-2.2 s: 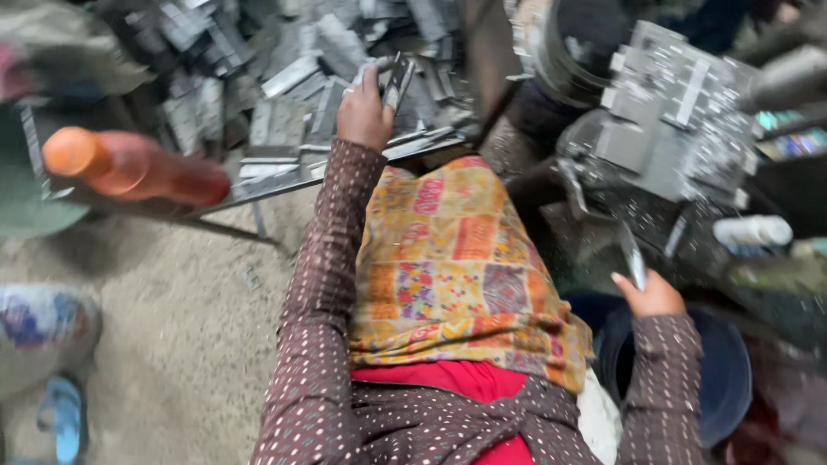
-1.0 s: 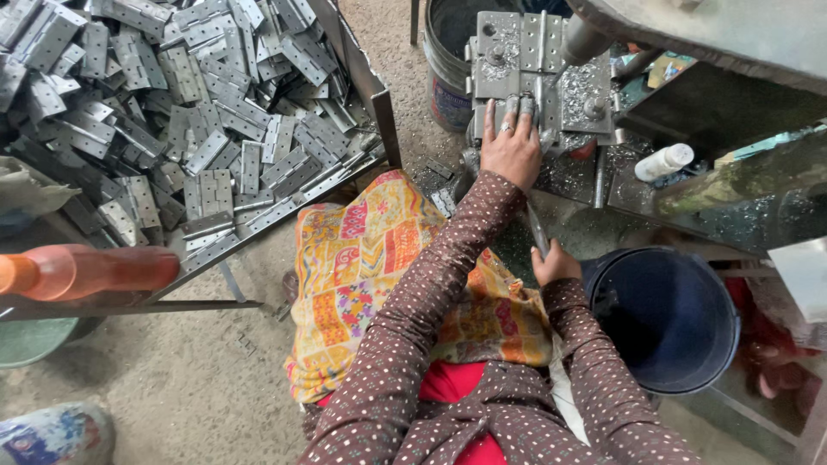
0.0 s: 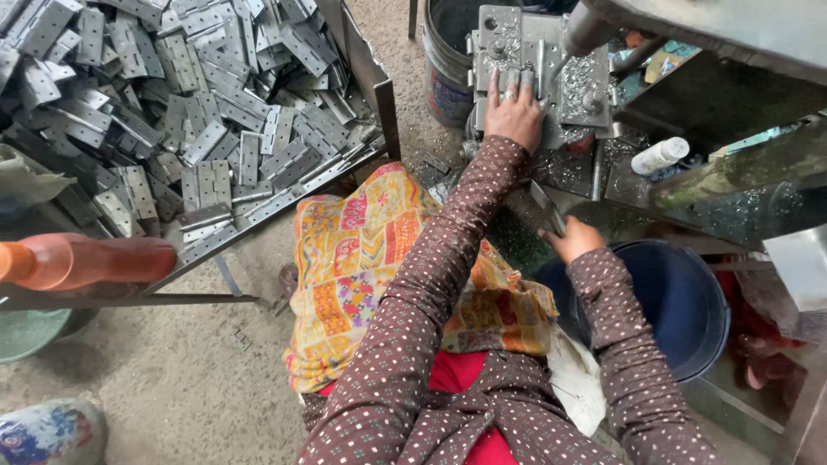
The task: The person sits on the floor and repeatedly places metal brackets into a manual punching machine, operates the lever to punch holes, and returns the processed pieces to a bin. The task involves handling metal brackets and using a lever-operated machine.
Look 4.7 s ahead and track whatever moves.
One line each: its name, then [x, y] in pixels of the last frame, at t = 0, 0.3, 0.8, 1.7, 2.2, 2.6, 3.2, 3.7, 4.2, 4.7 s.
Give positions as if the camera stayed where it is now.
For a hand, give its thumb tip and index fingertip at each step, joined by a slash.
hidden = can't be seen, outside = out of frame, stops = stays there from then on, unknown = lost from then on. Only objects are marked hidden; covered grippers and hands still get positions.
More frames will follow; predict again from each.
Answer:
metal machine lever: [550, 213] [540, 223] [536, 232] [550, 216] [547, 217] [548, 216] [548, 211] [542, 219] stops
steel hinge bracket: [539, 70] [542, 61] [541, 58] [541, 124] [517, 103] [536, 98] [539, 82] [540, 74] [542, 63] [542, 60]
left hand: [528, 116]/[528, 111] [533, 115]/[527, 111] [535, 101]/[531, 99] [551, 138]/[556, 127] [524, 138]/[499, 113] [536, 135]/[532, 108] [533, 124]/[533, 113] [534, 122]/[533, 106] [537, 113]/[537, 112] [534, 115]/[531, 107]

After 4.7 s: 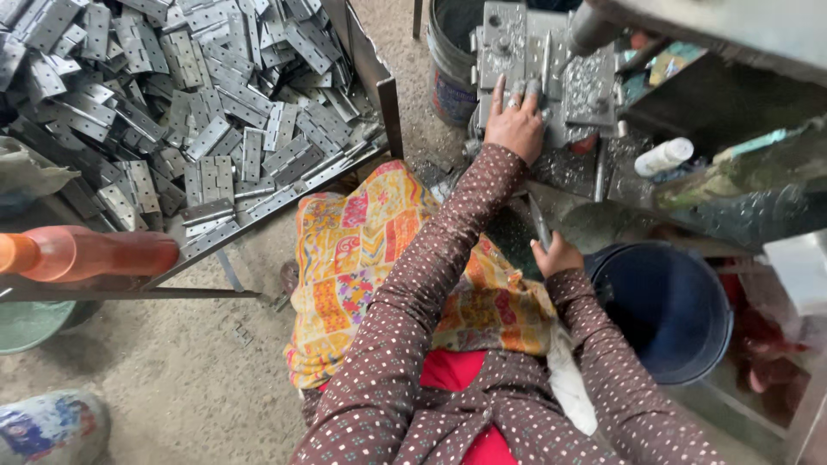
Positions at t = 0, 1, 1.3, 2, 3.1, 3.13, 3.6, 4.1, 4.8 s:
metal machine lever: [540, 223] [557, 217] [565, 215] [563, 213] [554, 216] [552, 214] [543, 226] [551, 215] [542, 223]
steel hinge bracket: [545, 62] [544, 53] [544, 53] [544, 53] [544, 53] [544, 53] [548, 40] [544, 40] [543, 28]
steel hinge bracket: hidden hidden [220, 149] [233, 140] [540, 116] [541, 113] [544, 99] [542, 98] [541, 80]
left hand: [536, 116]/[534, 108] [402, 123]/[394, 96] [251, 172]/[236, 155] [245, 160]/[236, 149] [530, 154]/[529, 135] [533, 155]/[531, 136] [536, 134]/[535, 121] [537, 132]/[535, 118] [538, 113]/[536, 99]
right hand: [529, 241]/[547, 240] [547, 238]/[568, 239] [553, 239]/[576, 250] [551, 237]/[572, 252] [542, 235]/[568, 233] [543, 235]/[568, 234] [537, 241]/[556, 241] [543, 241]/[564, 242] [537, 239]/[560, 232]

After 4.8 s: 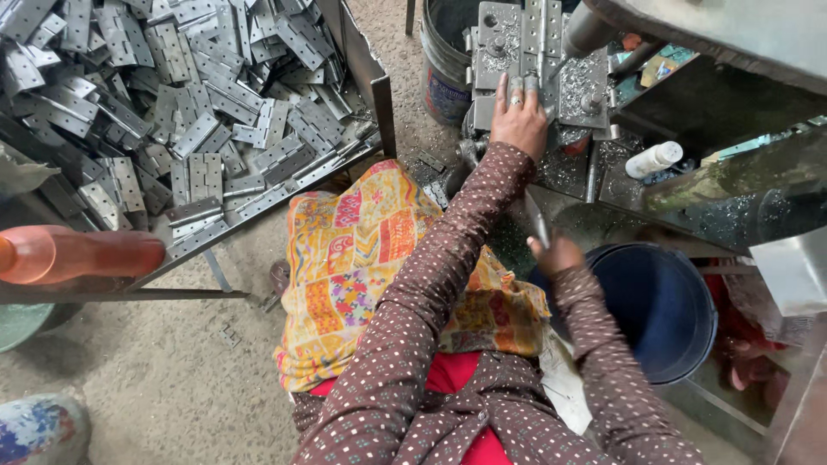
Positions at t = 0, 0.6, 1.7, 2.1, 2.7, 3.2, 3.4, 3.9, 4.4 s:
steel hinge bracket: [539, 78] [541, 66] [545, 67] [560, 146] [532, 102] [542, 96] [540, 87] [544, 99] [543, 82]
left hand: [535, 111]/[533, 96] [533, 108]/[531, 106] [533, 125]/[527, 131] [547, 163]/[548, 149] [526, 129]/[512, 103] [534, 133]/[536, 108] [536, 134]/[532, 120] [535, 137]/[535, 116] [535, 119]/[534, 119]
right hand: [531, 238]/[554, 230] [531, 240]/[553, 246] [540, 238]/[560, 235] [540, 236]/[559, 236] [536, 238]/[556, 234] [533, 243]/[553, 249] [530, 237]/[549, 234] [528, 241]/[545, 234] [534, 244]/[555, 247]

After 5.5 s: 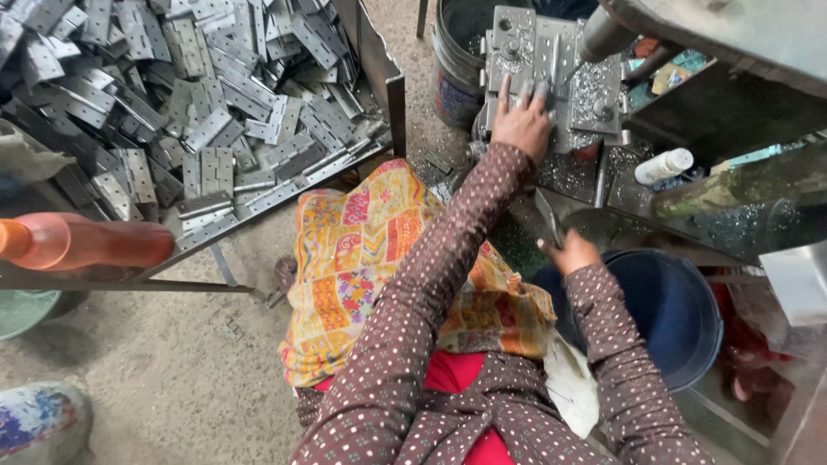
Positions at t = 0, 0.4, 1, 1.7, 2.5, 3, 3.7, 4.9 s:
metal machine lever: [550, 221] [545, 230] [555, 213] [552, 213] [549, 224] [532, 234] stops
steel hinge bracket: [554, 65] [556, 54] [547, 56] [547, 56] [547, 56] [546, 46] [550, 32] hidden
steel hinge bracket: hidden hidden hidden [335, 131] [541, 125] [540, 105] [545, 85] [549, 62]
left hand: [544, 121]/[546, 120] [551, 120]/[551, 113] [285, 152]/[263, 133] [311, 146]/[309, 126] [543, 162]/[538, 136] [538, 135]/[535, 120] [537, 130]/[534, 122] [543, 107]/[534, 115]
right hand: [542, 245]/[563, 244] [532, 244]/[550, 244] [546, 238]/[569, 242] [544, 236]/[565, 236] [540, 240]/[562, 242] [527, 248]/[545, 244] [524, 250]/[542, 248] [523, 251]/[541, 252]

